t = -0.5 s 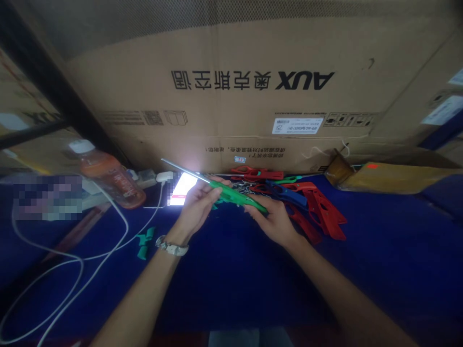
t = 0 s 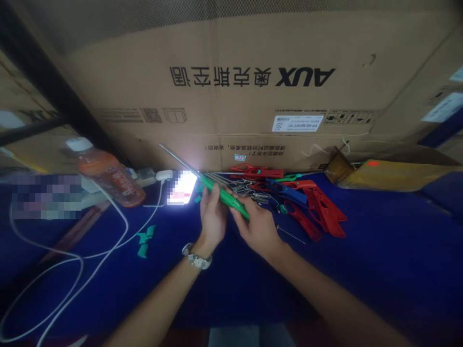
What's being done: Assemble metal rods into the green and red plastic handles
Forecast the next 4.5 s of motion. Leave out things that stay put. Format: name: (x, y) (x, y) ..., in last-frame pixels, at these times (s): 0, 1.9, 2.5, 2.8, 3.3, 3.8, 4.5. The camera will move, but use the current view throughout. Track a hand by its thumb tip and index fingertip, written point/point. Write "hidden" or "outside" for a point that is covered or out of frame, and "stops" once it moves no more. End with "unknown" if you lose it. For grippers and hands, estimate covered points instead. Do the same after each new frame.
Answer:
green plastic handle with metal rod: (214, 189) (214, 190) (222, 192) (226, 191) (218, 196) (220, 202) (214, 202)
left hand: (219, 183)/(221, 188) (213, 179)/(218, 185) (225, 182)/(229, 188) (229, 184)/(234, 188) (219, 179)/(223, 189) (220, 178)/(220, 189) (209, 176)/(212, 192)
right hand: (233, 210)/(231, 204) (234, 212)/(228, 206) (229, 212)/(227, 219) (231, 210)/(228, 218) (223, 219)/(224, 227) (229, 211)/(226, 223) (226, 210)/(236, 237)

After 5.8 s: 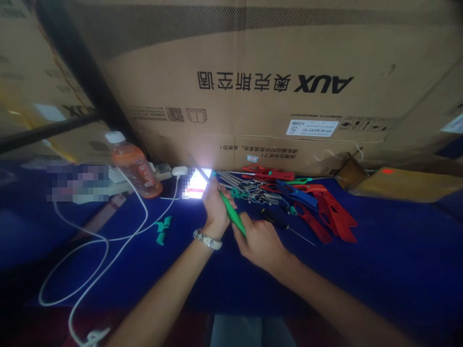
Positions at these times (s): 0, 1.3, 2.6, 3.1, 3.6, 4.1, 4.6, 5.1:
green plastic handle with metal rod: (224, 200) (235, 203) (216, 206) (200, 210) (203, 210) (215, 211) (239, 211) (238, 215)
black and yellow screwdriver: (286, 226) (286, 226) (287, 219) (255, 190) (246, 198) (270, 192) (284, 184) (281, 187)
left hand: (217, 174)/(221, 190) (243, 176)/(233, 195) (217, 179)/(210, 200) (204, 185)/(197, 200) (206, 186)/(199, 201) (217, 186)/(212, 194) (246, 187)/(245, 193) (245, 192)/(244, 196)
right hand: (235, 226)/(238, 227) (248, 215)/(251, 226) (278, 219)/(280, 213) (242, 176)/(252, 179) (239, 185)/(248, 191) (262, 175)/(266, 183) (279, 170)/(284, 178) (277, 172)/(280, 183)

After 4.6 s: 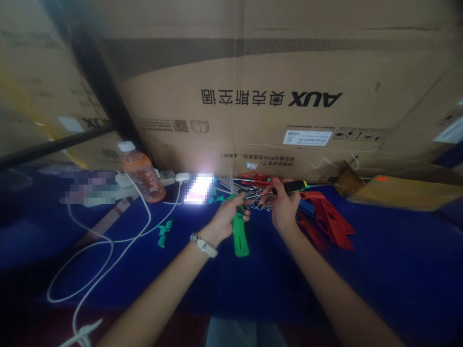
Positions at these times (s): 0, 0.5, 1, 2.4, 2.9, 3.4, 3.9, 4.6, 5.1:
green plastic handle with metal rod: (237, 216) (237, 219) (235, 215) (234, 214) (232, 211) (221, 206) stops
black and yellow screwdriver: (279, 190) (276, 192) (280, 191) (276, 191) (272, 192) (276, 194) (267, 203) (263, 202) (259, 194)
left hand: (245, 193)/(243, 198) (244, 198)/(243, 201) (245, 196)/(241, 200) (248, 195)/(235, 202) (246, 194)/(235, 203) (222, 184)/(216, 197) (219, 181)/(216, 193) (218, 181)/(215, 194) (215, 183)/(214, 195)
right hand: (275, 177)/(281, 184) (273, 179)/(277, 189) (278, 177)/(278, 187) (272, 178)/(275, 186) (265, 179)/(267, 188) (270, 180)/(273, 191) (256, 188)/(266, 197) (252, 188)/(261, 196) (246, 186)/(252, 196)

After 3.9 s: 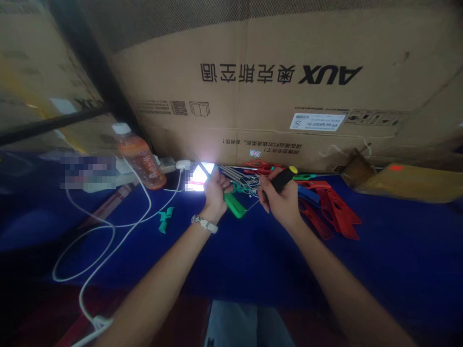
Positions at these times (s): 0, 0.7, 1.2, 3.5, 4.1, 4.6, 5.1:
green plastic handle with metal rod: (221, 192) (220, 191) (221, 192) (233, 216) (231, 215) (227, 213) (225, 211)
black and yellow screwdriver: (271, 189) (266, 189) (261, 181) (277, 190) (272, 198) (279, 191) (272, 184)
left hand: (220, 169)/(216, 180) (219, 168)/(216, 182) (216, 170)/(214, 183) (253, 219)/(254, 220) (250, 217)/(251, 216) (248, 215)/(253, 216) (246, 215)/(247, 213)
right hand: (259, 174)/(269, 184) (255, 174)/(264, 183) (248, 172)/(255, 183) (271, 191)/(268, 192) (264, 201)/(264, 201) (273, 192)/(271, 199) (265, 182)/(262, 183)

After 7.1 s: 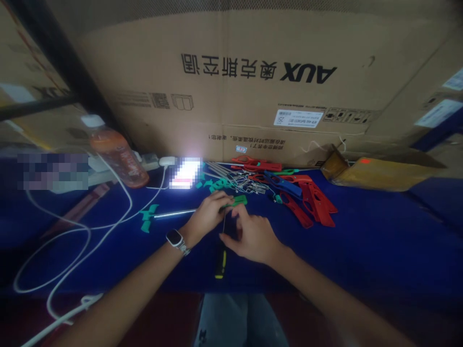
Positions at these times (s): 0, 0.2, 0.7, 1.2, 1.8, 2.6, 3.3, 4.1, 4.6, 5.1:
black and yellow screwdriver: (222, 246) (221, 243) (248, 191) (231, 191) (228, 192) (254, 172) (249, 177) (243, 180) (255, 181) (248, 179)
right hand: (223, 236)/(231, 218) (221, 235)/(222, 218) (256, 199)/(250, 188) (241, 190)/(251, 193) (225, 193)/(225, 191) (252, 171)/(254, 170) (245, 178)/(247, 173) (242, 183)/(242, 181) (239, 179)/(245, 180) (236, 181)/(249, 179)

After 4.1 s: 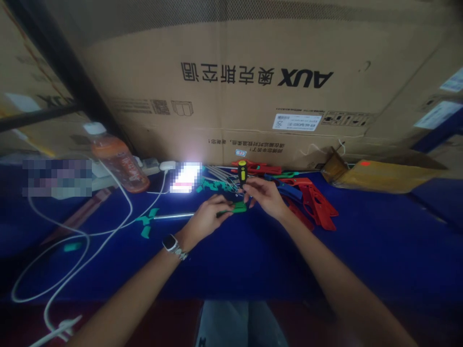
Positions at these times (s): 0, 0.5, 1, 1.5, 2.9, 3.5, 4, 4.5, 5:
black and yellow screwdriver: (243, 184) (254, 185) (248, 183) (253, 184) (251, 183) (249, 183) (251, 183) (252, 185) (262, 197)
left hand: (233, 213)/(237, 213) (233, 213)/(236, 214) (233, 214)/(236, 214) (232, 213)/(236, 212) (233, 214)/(238, 212) (233, 214)/(238, 213) (233, 214)/(237, 213) (232, 213)/(238, 212) (213, 217)/(225, 202)
right hand: (242, 187)/(242, 185) (239, 184)/(245, 184) (236, 185)/(249, 183) (246, 185)/(247, 184) (240, 183)/(248, 179) (238, 185)/(244, 178) (236, 184)/(249, 182) (240, 182)/(245, 186) (254, 195)/(258, 188)

